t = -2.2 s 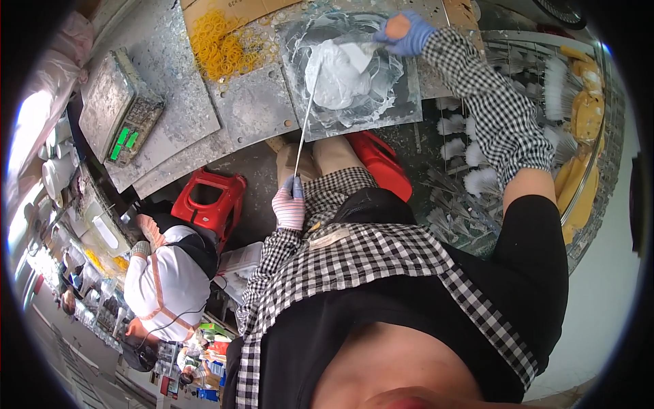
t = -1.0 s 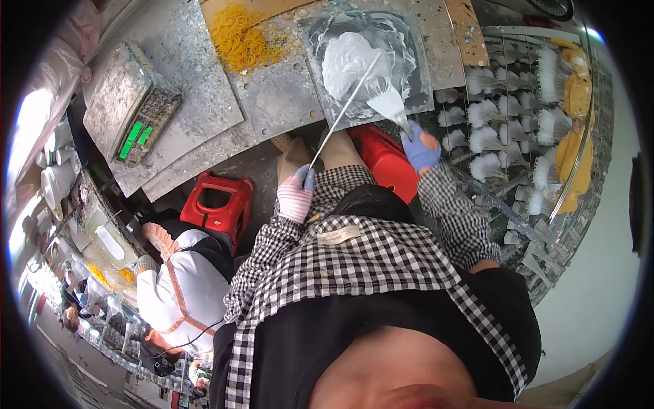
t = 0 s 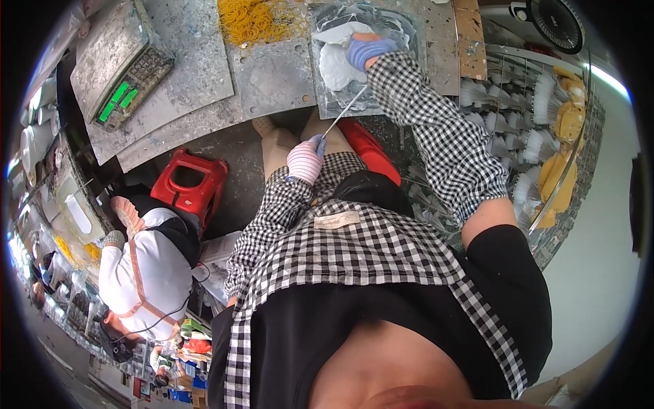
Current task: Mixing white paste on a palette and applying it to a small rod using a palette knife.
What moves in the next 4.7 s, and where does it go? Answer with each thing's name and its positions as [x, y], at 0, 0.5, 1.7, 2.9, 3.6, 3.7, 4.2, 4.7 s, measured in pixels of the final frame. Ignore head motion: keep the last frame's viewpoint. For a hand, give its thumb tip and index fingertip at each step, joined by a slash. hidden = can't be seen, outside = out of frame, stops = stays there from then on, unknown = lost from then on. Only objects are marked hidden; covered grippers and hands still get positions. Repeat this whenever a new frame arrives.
metal palette knife: [342, 35] [365, 63] [348, 95] [425, 65] [396, 113] [392, 92] [408, 67] [385, 16]
long thin paste-coated rod: [346, 108] [358, 109] [361, 118] [336, 114] [333, 78] [335, 77] [339, 80] [343, 91]
left hand: [325, 140]/[322, 137] [333, 141]/[328, 137] [337, 145]/[333, 139] [289, 164]/[287, 157] [317, 144]/[315, 142] [322, 142]/[319, 140] [333, 150]/[320, 139] [289, 189]/[284, 185]
right hand: [356, 49]/[360, 50] [382, 77]/[387, 74] [375, 90]/[374, 83] [446, 81]/[447, 71] [406, 133]/[412, 120] [403, 116]/[409, 104] [435, 76]/[431, 63] [414, 6]/outside

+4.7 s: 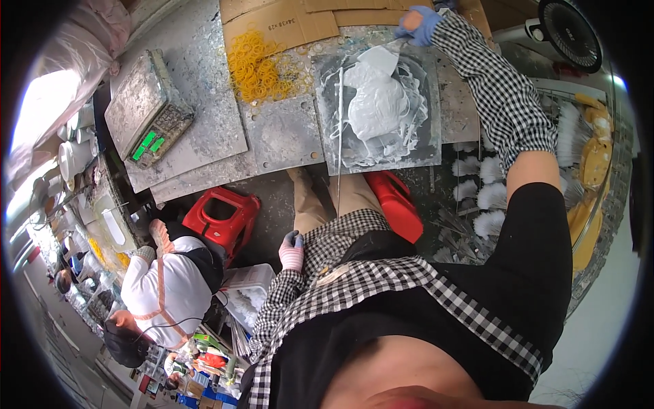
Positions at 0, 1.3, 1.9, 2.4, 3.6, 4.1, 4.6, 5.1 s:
metal spoon: hidden hidden hidden hidden [92, 148] [92, 149] [80, 149] [75, 148]
left hand: [302, 233]/[298, 229] [247, 231]/[247, 225] [199, 236]/[199, 228] [181, 233]/[182, 226] [100, 166]/[98, 168] [100, 159]/[102, 158] [70, 170]/[67, 172] [66, 173]/[62, 170]
right hand: [416, 41]/[403, 34] [355, 164]/[357, 147] [220, 71]/[228, 70] [220, 51]/[231, 60] [96, 150]/[105, 149] [94, 151]/[101, 144] [80, 147]/[85, 141] [76, 142]/[81, 142]

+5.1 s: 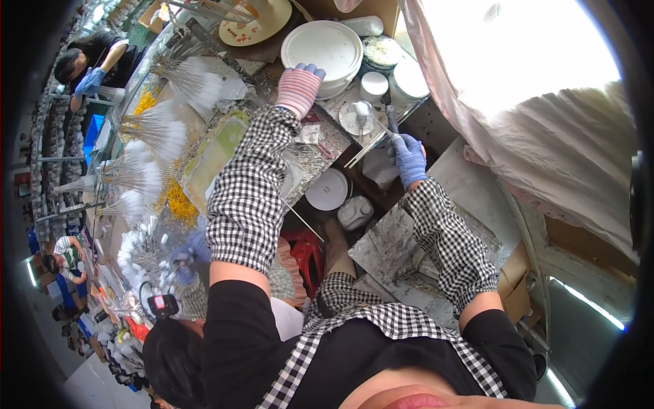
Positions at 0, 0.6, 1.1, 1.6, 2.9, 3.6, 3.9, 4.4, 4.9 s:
metal spoon: [376, 121] [370, 66] [342, 54] [337, 73] [524, 310] [468, 324] [465, 313] [472, 308] [473, 308]
round white bucket lid: [321, 50] [323, 28] [321, 24] [326, 26] [307, 42] stops
left hand: [315, 87]/[317, 76] [305, 42]/[300, 27] [306, 39]/[300, 26] [309, 40]/[304, 27] [374, 217]/[374, 205] [398, 291]/[399, 287] [377, 283]/[378, 280] [380, 290]/[381, 287] [380, 291]/[380, 287]
right hand: [395, 135]/[391, 141] [391, 88]/[398, 85] [360, 59]/[361, 57] [346, 66]/[350, 63] [510, 341]/[506, 337] [463, 326]/[461, 328] [461, 317]/[459, 319] [464, 313]/[463, 314] [464, 313]/[462, 314]

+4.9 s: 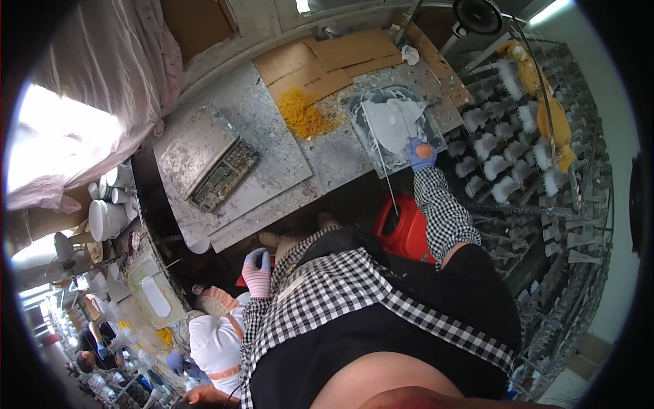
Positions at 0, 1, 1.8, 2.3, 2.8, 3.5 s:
metal palette knife: [428, 103] [428, 103] hidden hidden hidden [462, 120]
long thin paste-coated rod: [380, 156] [380, 156] [380, 156] [380, 156] [380, 156] [392, 168]
metal spoon: [406, 125] [381, 113] [131, 218] [139, 218] hidden hidden
left hand: [267, 254]/[265, 251] [255, 247]/[253, 243] [205, 246]/[207, 240] [203, 248]/[207, 246] [313, 268]/[314, 257] [422, 236]/[417, 225]
right hand: [406, 140]/[412, 143] [391, 126]/[391, 136] [135, 219]/[142, 226] [141, 225]/[155, 231] [290, 244]/[297, 235] [482, 116]/[477, 105]

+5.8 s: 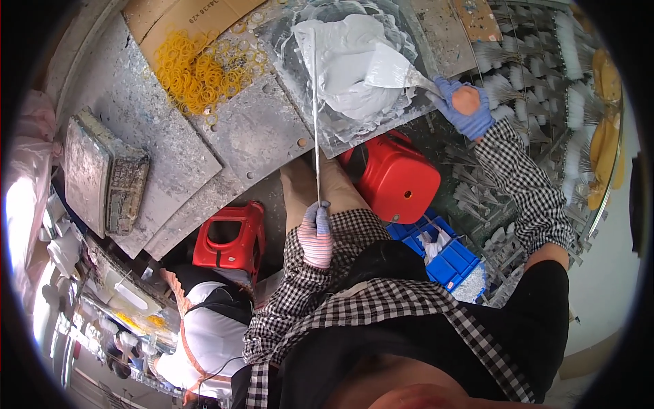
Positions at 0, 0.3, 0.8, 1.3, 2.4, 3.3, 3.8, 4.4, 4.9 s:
metal palette knife: [403, 74] [383, 82] [400, 86] [396, 91] [371, 119] [386, 105] [393, 96] [408, 94] [409, 84]
long thin paste-coated rod: [316, 116] [322, 115] [327, 114] [343, 112] [331, 122] [299, 125] [334, 120] [387, 97] [376, 90]
left hand: [322, 209]/[328, 204] [325, 207]/[330, 203] [328, 208]/[334, 204] [324, 208]/[329, 204] [313, 214]/[318, 210] [285, 204]/[288, 196] [300, 185]/[300, 176] [319, 196]/[315, 184] [319, 192]/[316, 182]
right hand: [433, 97]/[440, 77] [399, 99]/[400, 76] [418, 107]/[424, 88] [421, 115]/[426, 96] [380, 147]/[393, 134] [399, 132]/[413, 126] [412, 121]/[426, 114] [434, 104]/[423, 128] [441, 94]/[427, 122]

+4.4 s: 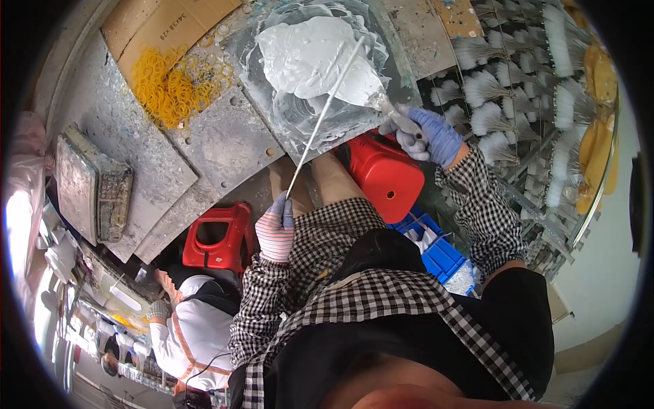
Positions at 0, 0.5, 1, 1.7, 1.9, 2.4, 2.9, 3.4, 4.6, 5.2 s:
metal palette knife: [375, 97] [373, 87] [406, 119] [355, 1] [313, 4] [365, 37] [341, 70] [358, 76] [341, 62] [331, 62]
long thin paste-coated rod: [323, 116] [313, 113] [313, 113] [292, 114] [279, 118] [306, 120] [304, 118] [302, 115] [295, 113] [321, 113]
left hand: [289, 203]/[286, 192] [291, 199]/[287, 189] [295, 204]/[291, 195] [310, 208]/[305, 200] [307, 203]/[302, 194] [315, 207]/[310, 198] [312, 209]/[308, 198] [308, 206]/[304, 196] [303, 205]/[298, 195] [315, 202]/[311, 192]
right hand: [402, 107]/[392, 132] [407, 97]/[394, 126] [424, 144]/[434, 135] outside outside [404, 27]/[394, 16] [385, 71]/[381, 57] [381, 87]/[380, 71] [366, 73]/[370, 58] [365, 72]/[372, 57]

